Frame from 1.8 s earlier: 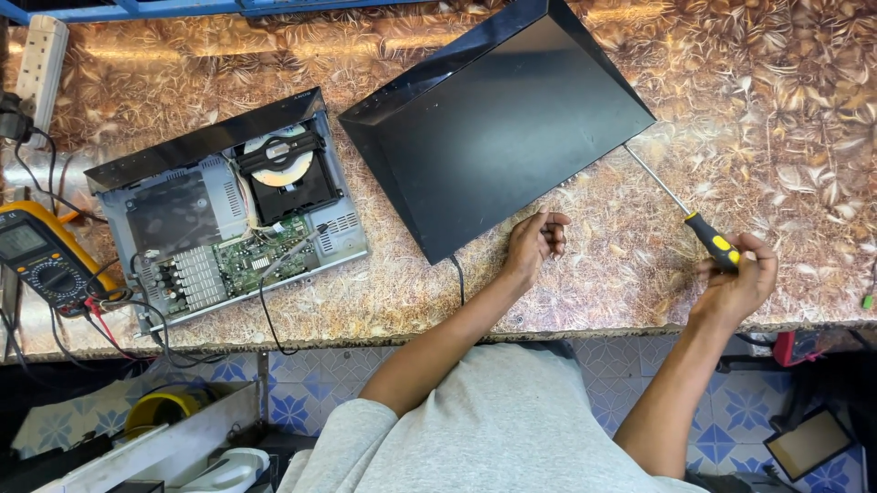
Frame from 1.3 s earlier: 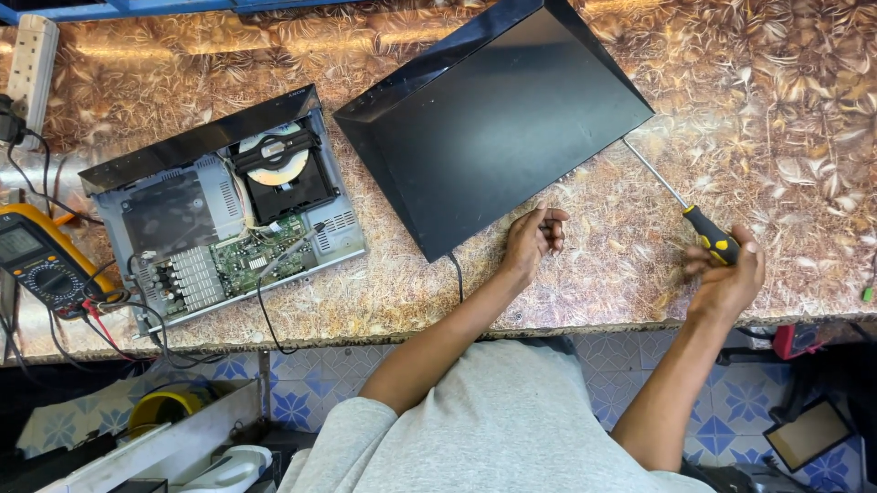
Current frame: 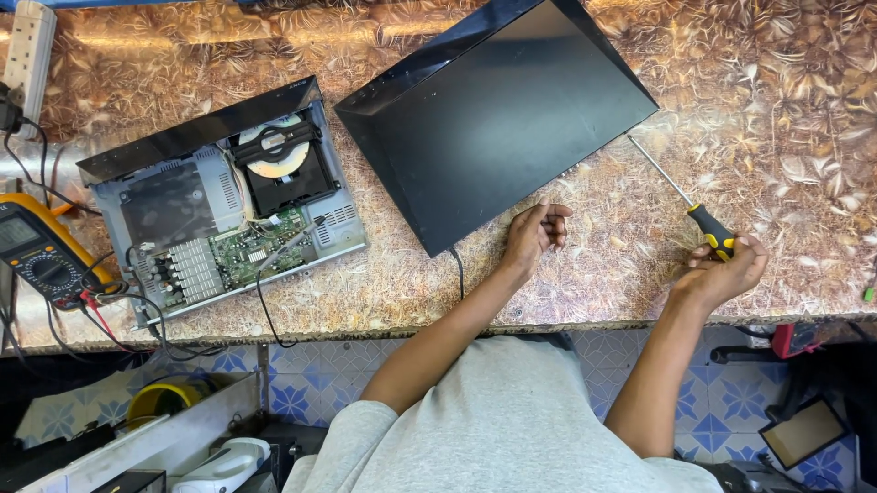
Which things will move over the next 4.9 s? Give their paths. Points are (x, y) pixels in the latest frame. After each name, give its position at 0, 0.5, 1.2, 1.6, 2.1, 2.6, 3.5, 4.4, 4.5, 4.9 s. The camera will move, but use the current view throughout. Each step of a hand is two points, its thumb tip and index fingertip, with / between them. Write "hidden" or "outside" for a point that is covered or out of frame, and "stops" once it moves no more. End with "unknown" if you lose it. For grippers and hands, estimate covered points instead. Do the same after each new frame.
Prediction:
right hand: (745, 240)/(744, 244) (745, 240)/(744, 243) (746, 240)/(744, 243) (744, 238)/(741, 242) (746, 240)/(742, 243) (712, 249)/(746, 232) (731, 235)/(753, 218) (746, 235)/(750, 218) (734, 242)/(755, 218) (734, 239)/(748, 220)

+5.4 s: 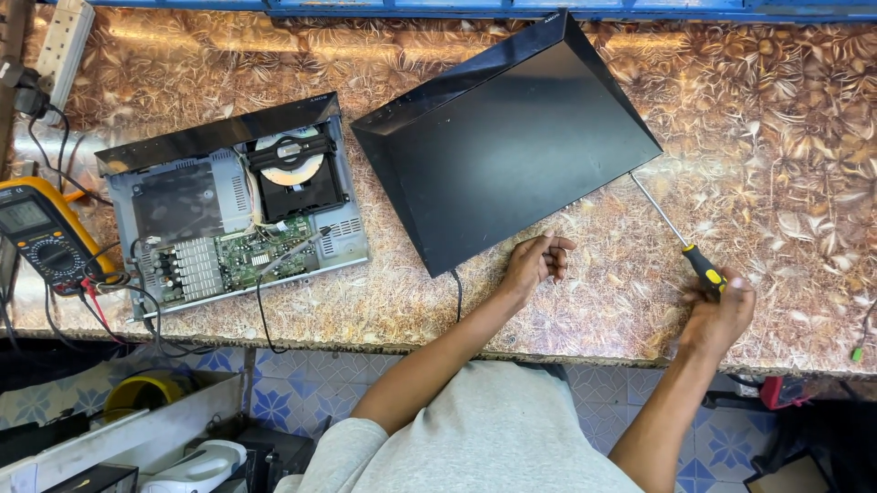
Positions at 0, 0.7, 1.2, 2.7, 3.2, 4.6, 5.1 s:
black and yellow screwdriver: (689, 251) (689, 252) (690, 251) (691, 252) (678, 261) (690, 247) (541, 273)
left hand: (550, 233)/(570, 246) (550, 234)/(571, 247) (549, 234)/(570, 248) (548, 234)/(569, 247) (549, 235)/(570, 248) (543, 271)/(533, 286) (377, 286)/(390, 321)
right hand: (733, 275)/(728, 273) (727, 291)/(732, 277) (708, 300)/(735, 280) (713, 297)/(738, 280) (722, 293)/(728, 286) (694, 290)/(693, 257) (536, 239)/(515, 233)

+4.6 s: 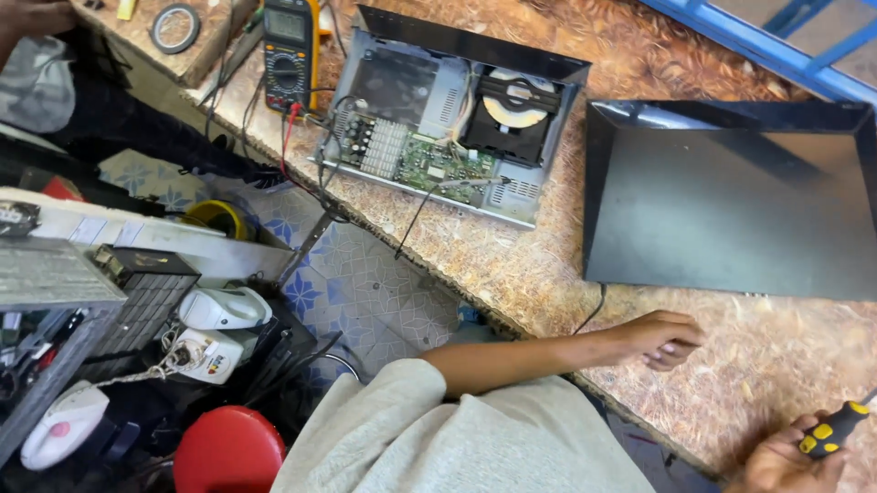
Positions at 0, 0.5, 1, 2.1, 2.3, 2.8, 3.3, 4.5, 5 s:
black and yellow screwdriver: (858, 408) (651, 337) (644, 322) (807, 471) (827, 484) (801, 458) (589, 306) outside outside
Sony disc player with yellow power board: (733, 199) (733, 199) (733, 199) (777, 264) (784, 272) (775, 264) (733, 289) (643, 203) (620, 187)
black player top cover: (733, 210) (733, 210) (733, 210) (792, 278) (799, 285) (791, 276) (728, 299) (634, 212) (612, 197)
black power cord: (595, 311) (595, 311) (574, 358) (655, 423) (665, 431) (684, 443) (568, 342) (559, 287) (559, 287)
left hand: (703, 339)/(683, 346) (539, 259)/(535, 295) (533, 257)/(543, 278) (676, 288)/(673, 309) (688, 303)/(690, 321) (681, 295)/(652, 317) (683, 206)/(627, 216) (730, 147)/(670, 142) (716, 135)/(655, 134)
right hand: (843, 450)/(846, 418) (669, 304)/(648, 287) (617, 309)/(618, 297) (779, 426)/(788, 426) (802, 438)/(812, 437) (760, 427)/(759, 416) (568, 317)/(564, 318) outside outside

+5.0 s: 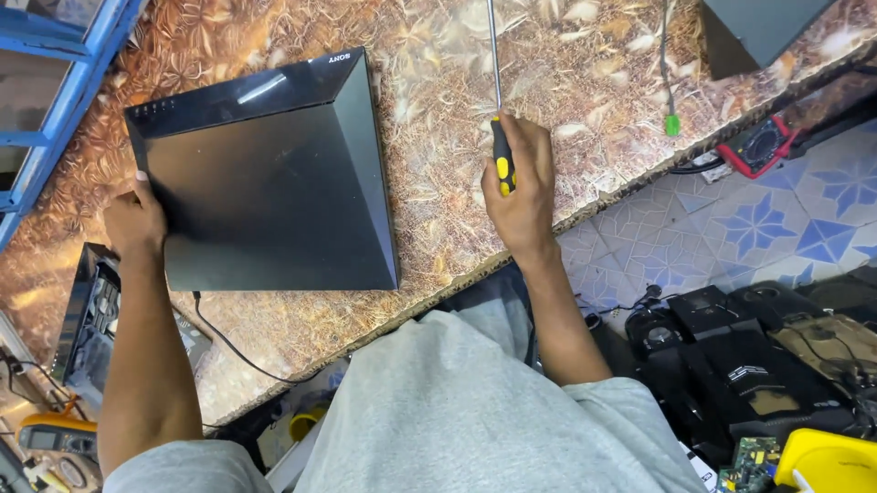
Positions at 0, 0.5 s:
black and yellow screwdriver: (497, 118) (507, 101)
left hand: (136, 170)/(146, 209) (134, 192)/(149, 215)
right hand: (488, 152)/(504, 110) (495, 135)/(506, 95)

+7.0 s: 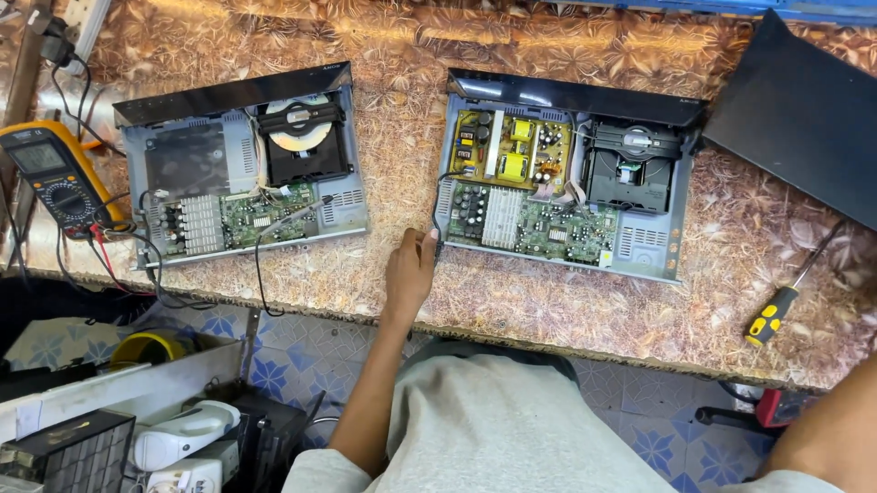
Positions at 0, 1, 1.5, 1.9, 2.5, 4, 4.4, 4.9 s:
black and yellow screwdriver: (791, 290) (791, 290) (702, 252) (640, 226) (540, 183) (583, 253) (536, 299) (528, 304)
Sony disc player with yellow power board: (566, 175) (570, 195) stops
black power cord: (436, 226) (436, 226) (436, 226) (436, 226) (436, 226) (413, 256) (410, 251) (413, 246)
left hand: (430, 232)/(430, 244) (427, 200)/(428, 179) (406, 193)/(422, 171) (401, 181)/(415, 167) (393, 174)/(403, 157) (465, 213)/(460, 202) (461, 205)/(455, 207) (461, 201)/(455, 205)

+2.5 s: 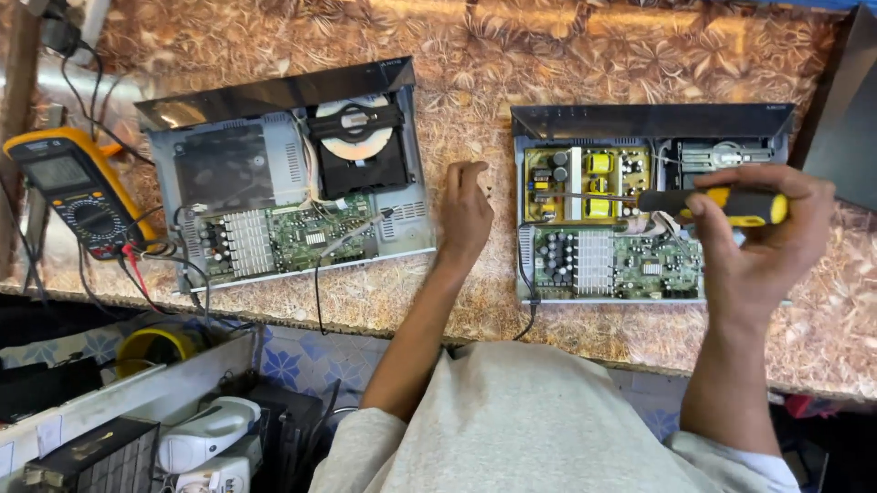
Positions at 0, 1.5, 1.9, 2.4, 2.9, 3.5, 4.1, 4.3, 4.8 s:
black and yellow screwdriver: (647, 200) (687, 274) (618, 314) (607, 317) (605, 314) (605, 313) (604, 227) (595, 229) (596, 230)
left hand: (472, 184)/(487, 166) (550, 226)/(545, 214) (552, 220)/(544, 222) (554, 217)/(545, 219) (547, 225)/(550, 221) (526, 242)/(525, 234) (512, 255)/(515, 252) stops
right hand: (689, 180)/(743, 175) (767, 216)/(768, 218) (577, 250)/(575, 215) (574, 256)/(571, 218) (573, 258)/(571, 218) (574, 260)/(567, 221) (661, 193)/(676, 202) (646, 195)/(659, 203) (643, 199)/(655, 207)

